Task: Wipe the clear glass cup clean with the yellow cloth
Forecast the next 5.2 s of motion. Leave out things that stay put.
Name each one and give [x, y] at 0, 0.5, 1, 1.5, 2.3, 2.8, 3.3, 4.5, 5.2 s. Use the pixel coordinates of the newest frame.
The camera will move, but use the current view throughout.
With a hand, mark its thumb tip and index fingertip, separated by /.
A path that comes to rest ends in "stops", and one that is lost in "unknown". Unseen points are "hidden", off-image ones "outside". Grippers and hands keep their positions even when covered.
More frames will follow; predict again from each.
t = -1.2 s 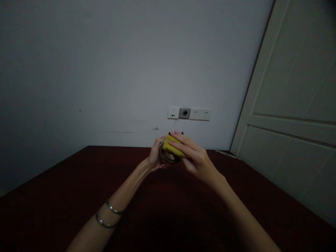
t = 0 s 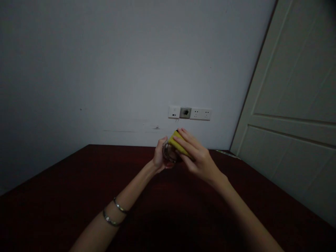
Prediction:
clear glass cup: [170, 153] [167, 148] [169, 149] [173, 146] [181, 157] [181, 154] [181, 149] stops
yellow cloth with black edging: [180, 143] [178, 145] [179, 145] [185, 153] [190, 158] [191, 156] hidden [189, 154] [190, 153]
left hand: [165, 137]/[176, 151] [163, 137]/[171, 151] [164, 137]/[173, 152] [166, 136]/[177, 151] [182, 171]/[185, 144] [185, 165]/[174, 137] [183, 152]/[173, 138] [185, 155]/[180, 140] [186, 158]/[179, 144]
right hand: [182, 153]/[174, 136] [176, 151]/[170, 140] [177, 150]/[171, 141] [186, 142]/[182, 137] [187, 142]/[185, 143] [190, 142]/[184, 145] unknown

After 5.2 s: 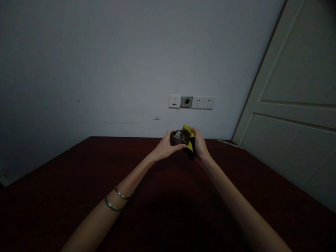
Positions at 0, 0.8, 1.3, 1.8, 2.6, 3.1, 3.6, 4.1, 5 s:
left hand: [186, 146]/[179, 133] [184, 143]/[180, 128] [188, 147]/[172, 121] [185, 144]/[173, 120] [185, 146]/[185, 129] [184, 143]/[174, 125] [184, 145]/[183, 131] [184, 148]/[185, 132] [187, 147]/[182, 133]

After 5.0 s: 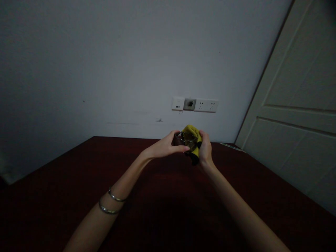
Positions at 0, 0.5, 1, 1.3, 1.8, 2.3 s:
clear glass cup: [186, 141] [184, 141] [185, 140] [181, 138] [187, 144] [183, 135]
left hand: [190, 150]/[185, 136] [192, 156]/[180, 128] [189, 149]/[182, 131] [188, 147]/[176, 129] [191, 153]/[187, 137] [188, 142]/[181, 128]

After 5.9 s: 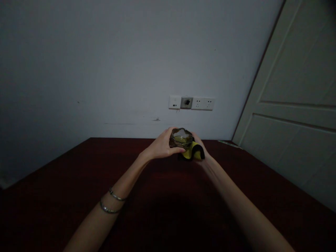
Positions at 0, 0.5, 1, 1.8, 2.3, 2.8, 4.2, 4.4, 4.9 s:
clear glass cup: [181, 139] [181, 143] [181, 144] [173, 134] [186, 142] [180, 142] [171, 139] [166, 142] [168, 153]
yellow cloth with black edging: hidden [196, 135] [195, 143] [185, 147] [197, 135] [188, 142] [172, 179] [181, 181] [181, 181]
left hand: [185, 152]/[182, 130] [183, 152]/[183, 133] [179, 149]/[178, 129] [182, 143]/[171, 125] [192, 155]/[180, 125] [188, 150]/[173, 126] [172, 144]/[164, 125] [165, 147]/[158, 128] [169, 161]/[165, 138]

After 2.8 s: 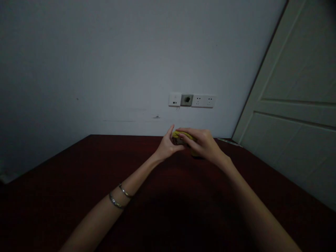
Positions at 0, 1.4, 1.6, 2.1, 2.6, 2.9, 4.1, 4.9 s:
clear glass cup: [180, 139] [172, 136] [166, 138] [169, 148] [199, 151] [222, 157] [232, 173] [229, 175]
yellow cloth with black edging: [188, 140] [172, 175] [180, 177] stops
left hand: [188, 148]/[173, 124] [172, 142]/[164, 123] [165, 144]/[158, 125] [168, 159]/[165, 136] [200, 165]/[204, 154] [225, 171]/[226, 158] [234, 186]/[229, 170] [228, 185]/[218, 157]
right hand: [181, 137]/[175, 132] [167, 181]/[164, 168] [172, 164]/[172, 148] [170, 160]/[168, 147] [202, 161]/[200, 147] [228, 169]/[227, 151] [238, 185]/[233, 169] [241, 174]/[240, 158]

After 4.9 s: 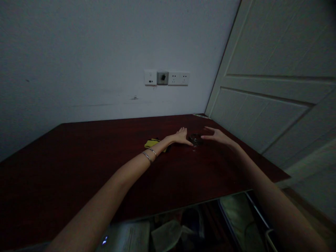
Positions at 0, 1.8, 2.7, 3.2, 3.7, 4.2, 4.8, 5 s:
clear glass cup: [196, 140] [196, 140] [196, 140] [196, 138] [186, 127] [135, 128] [97, 148] [97, 152]
right hand: [201, 136]/[202, 126] [160, 138]/[160, 135] [202, 144]/[204, 129] [200, 144]/[202, 130] [190, 133]/[194, 119] [134, 134]/[138, 119] [93, 156]/[100, 137] [91, 161]/[99, 142]

